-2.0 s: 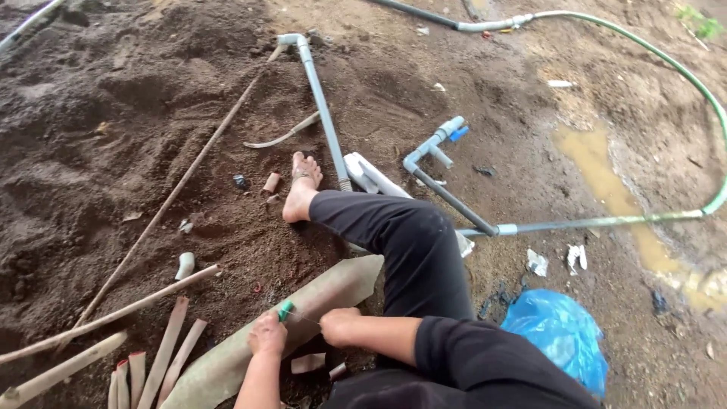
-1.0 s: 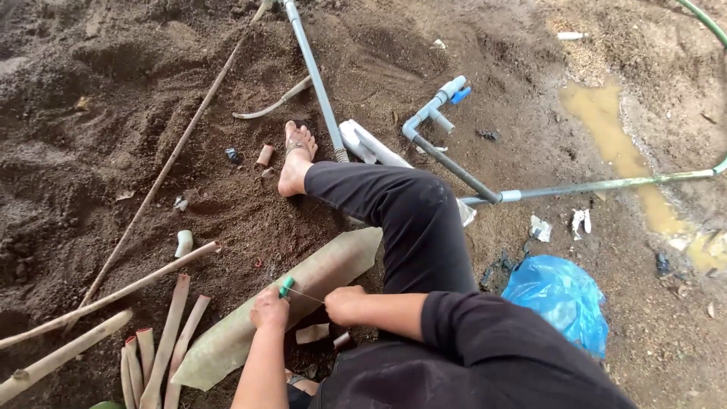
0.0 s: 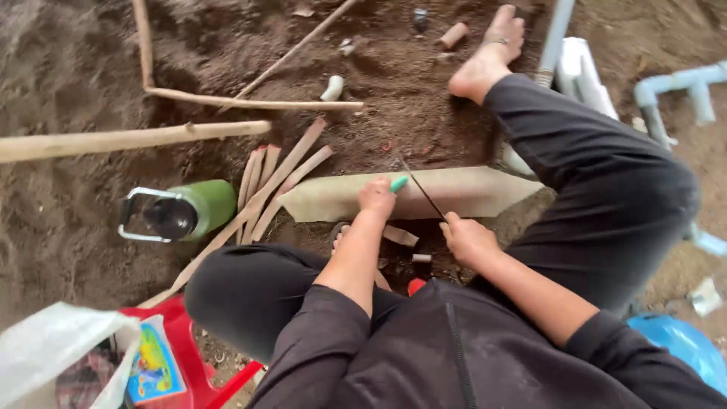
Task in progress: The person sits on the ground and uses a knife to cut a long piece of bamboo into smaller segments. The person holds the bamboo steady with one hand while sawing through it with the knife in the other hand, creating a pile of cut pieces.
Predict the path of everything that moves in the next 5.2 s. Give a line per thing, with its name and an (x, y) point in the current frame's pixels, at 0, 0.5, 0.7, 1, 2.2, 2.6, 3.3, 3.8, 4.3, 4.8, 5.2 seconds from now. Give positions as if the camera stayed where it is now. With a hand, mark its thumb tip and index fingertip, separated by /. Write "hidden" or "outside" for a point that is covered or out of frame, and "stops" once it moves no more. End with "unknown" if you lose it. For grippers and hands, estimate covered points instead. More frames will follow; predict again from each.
thin metal saw blade: (421, 189) (416, 199) (413, 199) (411, 196) (412, 192) (410, 196) (413, 199) (419, 181) (410, 183) (315, 174) (311, 162)
green plastic pipe: (395, 185) (394, 181) (394, 182) (395, 181) (391, 181) (389, 181) (389, 178) (381, 184) (373, 182) (368, 165) (361, 156)
left hand: (391, 191)/(389, 187) (392, 190)/(386, 183) (391, 189)/(387, 184) (389, 188)/(386, 185) (383, 186)/(384, 184) (382, 188)/(381, 183) (380, 184)/(382, 181) (380, 186)/(376, 181) (375, 187)/(371, 178) (378, 170)/(371, 161) (368, 164)/(365, 154)
right hand: (443, 228)/(453, 227) (443, 234)/(453, 236) (441, 236)/(450, 239) (434, 225)/(441, 228) (433, 225)/(441, 229) (435, 227)/(443, 230) (438, 225)/(443, 230) (437, 215)/(445, 220) (425, 211)/(429, 211) (377, 219)/(383, 209) (389, 211)/(386, 201)

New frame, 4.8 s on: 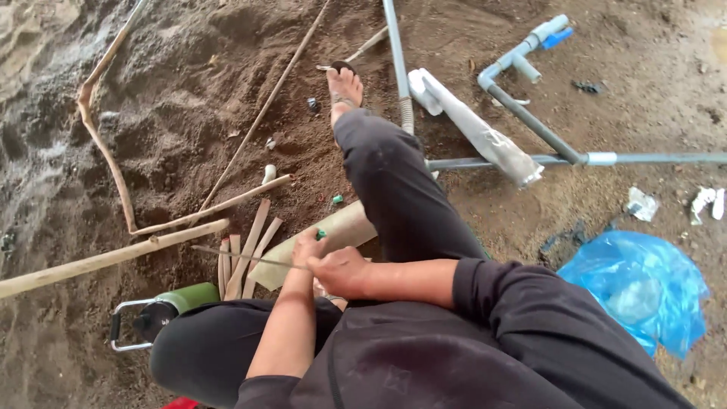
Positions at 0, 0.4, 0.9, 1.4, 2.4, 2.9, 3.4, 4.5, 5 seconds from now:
thin metal saw blade: (250, 258) (233, 249) (265, 241) (290, 235) (317, 237) (329, 239) (337, 231) (357, 227) (368, 226)
green plastic pipe: (319, 235) (314, 230) (327, 229) (341, 229) (336, 226) (335, 238) (343, 234) (358, 221) (352, 228)
left hand: (327, 236)/(322, 231) (321, 234)/(318, 227) (334, 233)/(329, 226) (346, 232)/(342, 230) (335, 230)/(337, 224) (330, 243)/(338, 239) (339, 239)/(343, 234) (358, 228)/(355, 226) (348, 233)/(351, 230)
right hand: (321, 276)/(320, 265) (320, 264)/(311, 257) (330, 268)/(320, 263) (334, 262)/(340, 256) (337, 269)/(340, 262) (350, 256)/(352, 251) (364, 254)/(365, 250) (387, 251)/(392, 247) (388, 245)/(397, 239)

